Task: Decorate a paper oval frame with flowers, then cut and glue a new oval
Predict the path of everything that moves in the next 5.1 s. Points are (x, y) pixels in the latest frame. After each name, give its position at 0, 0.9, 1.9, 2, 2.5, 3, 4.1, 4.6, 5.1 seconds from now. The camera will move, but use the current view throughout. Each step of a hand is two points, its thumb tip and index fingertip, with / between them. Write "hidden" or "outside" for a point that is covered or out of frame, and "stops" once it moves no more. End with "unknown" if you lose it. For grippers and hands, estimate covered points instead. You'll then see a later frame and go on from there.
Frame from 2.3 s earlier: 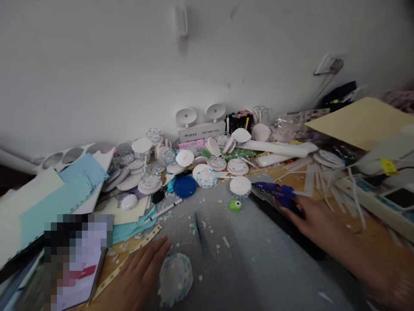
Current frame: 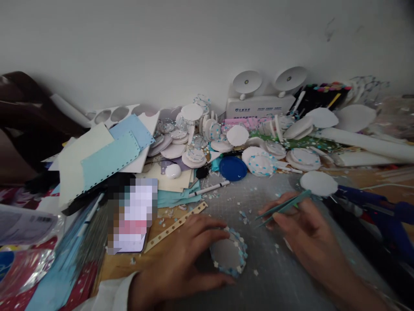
teal tweezers: (285, 208) (297, 218) (281, 227) (278, 227) (284, 223) (295, 220) (308, 249) (312, 228) (291, 237)
paper oval frame with blue and white flowers: (229, 253) (224, 245) (225, 254) (227, 254) (226, 253) (233, 265) stops
tiny blue paper flower: hidden hidden hidden hidden hidden hidden (247, 229) (235, 225) (239, 239)
left hand: (232, 287)/(233, 239) (222, 264)/(226, 238) (228, 299)/(226, 230) (229, 299)/(228, 230) (226, 288)/(225, 227) (227, 298)/(227, 232) (244, 232)/(248, 234) (231, 226)/(235, 228) (236, 240)/(239, 244)
right hand: (268, 211)/(271, 204) (278, 222)/(293, 218) (264, 220)/(261, 221) (263, 221)/(259, 221) (266, 220)/(266, 221) (271, 214)/(275, 219) (282, 246)/(303, 251) (293, 226)/(307, 230) (275, 237)/(291, 240)

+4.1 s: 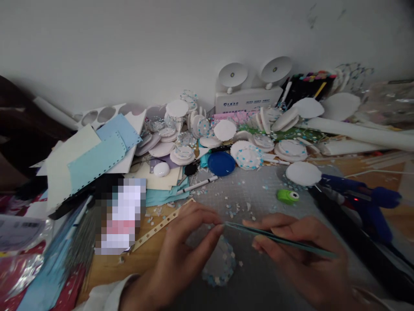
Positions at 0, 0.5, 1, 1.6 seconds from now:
teal tweezers: (282, 239) (286, 219) (267, 229) (256, 233)
tiny blue paper flower: (226, 224) (213, 220) (219, 234) (216, 237)
left hand: (223, 227)/(226, 228) (209, 222)/(213, 223) (216, 234)/(219, 238) (216, 241)/(217, 244)
right hand: (259, 238)/(276, 242) (268, 218)/(281, 221) (253, 230)/(267, 232) (241, 233)/(255, 237)

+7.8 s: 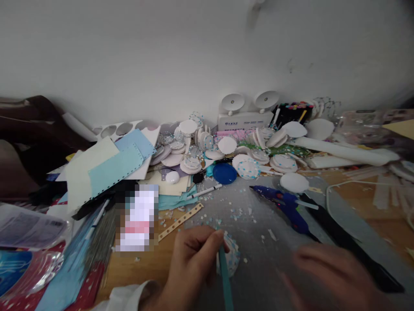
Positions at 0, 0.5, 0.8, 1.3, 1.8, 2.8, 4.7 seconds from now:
teal tweezers: (225, 276) (239, 241) (272, 221) (258, 230) (258, 235) (255, 236) (254, 236)
paper oval frame with blue and white flowers: (230, 255) (230, 255) (230, 255) (223, 265) (223, 265) (223, 259) (221, 258)
tiny blue paper flower: (218, 230) (228, 229) (235, 229) (227, 244) (226, 246) (226, 254) (225, 256)
left hand: (228, 230)/(229, 259) (233, 224)/(232, 251) (239, 290)/(227, 225) (230, 279)/(228, 240) (233, 282)/(227, 240) (229, 268)/(231, 242) (230, 276)/(228, 243)
right hand: (289, 267)/(288, 264) (256, 253)/(241, 261) (260, 217)/(266, 223) (249, 225)/(255, 231) (247, 229)/(254, 236) (245, 231)/(251, 240) (244, 230)/(250, 242)

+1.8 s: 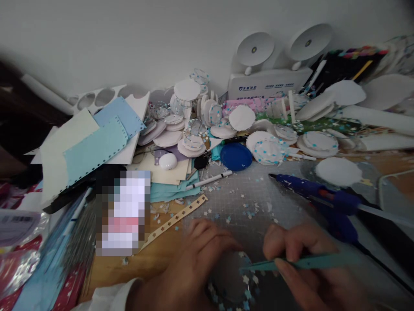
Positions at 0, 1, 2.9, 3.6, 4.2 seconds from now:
teal tweezers: (298, 263) (293, 266) (289, 265) (320, 231) (314, 234)
paper oval frame with blue and white flowers: (233, 282) (236, 290) (233, 289) (233, 254) (233, 254)
tiny blue paper flower: (241, 270) (242, 286) (240, 288) hidden hidden
left hand: outside/(240, 256) outside/(250, 268) outside/(244, 268) outside/(209, 212) (140, 197)/(109, 180)
right hand: (276, 247)/(291, 265) (276, 256)/(283, 269) (272, 254)/(280, 269) (312, 218)/(311, 225) (309, 227)/(305, 229)

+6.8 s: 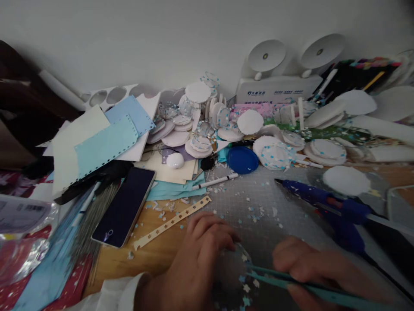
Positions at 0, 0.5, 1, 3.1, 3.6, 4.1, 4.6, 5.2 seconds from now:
teal tweezers: hidden (317, 275) hidden (341, 228) (334, 248) (285, 238) (294, 240) (294, 239)
left hand: outside/(240, 254) outside/(239, 256) outside/(240, 247) (141, 221)/(137, 218) outside/(210, 246) outside/(243, 262) (228, 234)/(236, 234) (213, 229)/(225, 230)

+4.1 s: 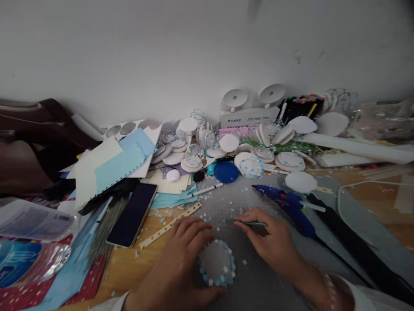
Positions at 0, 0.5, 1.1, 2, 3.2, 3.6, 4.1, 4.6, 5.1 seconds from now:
teal tweezers: (250, 224) (254, 224) (255, 224) (257, 222) (245, 225) (254, 215) (247, 226) (250, 227) (251, 234)
left hand: (220, 291)/(220, 241) (207, 220)/(213, 221) (198, 219)/(206, 218) (201, 219)/(209, 221) (201, 218)/(208, 219) (201, 218)/(208, 218) (219, 233)/(220, 232) (214, 227)/(219, 231) (213, 229)/(220, 229)
right hand: (237, 220)/(238, 223) (241, 222)/(243, 226) (241, 222)/(241, 225) (243, 221)/(246, 224) (235, 222)/(237, 229) (240, 212)/(248, 220) (240, 223)/(250, 229) (242, 228)/(253, 229) (242, 233)/(247, 235)

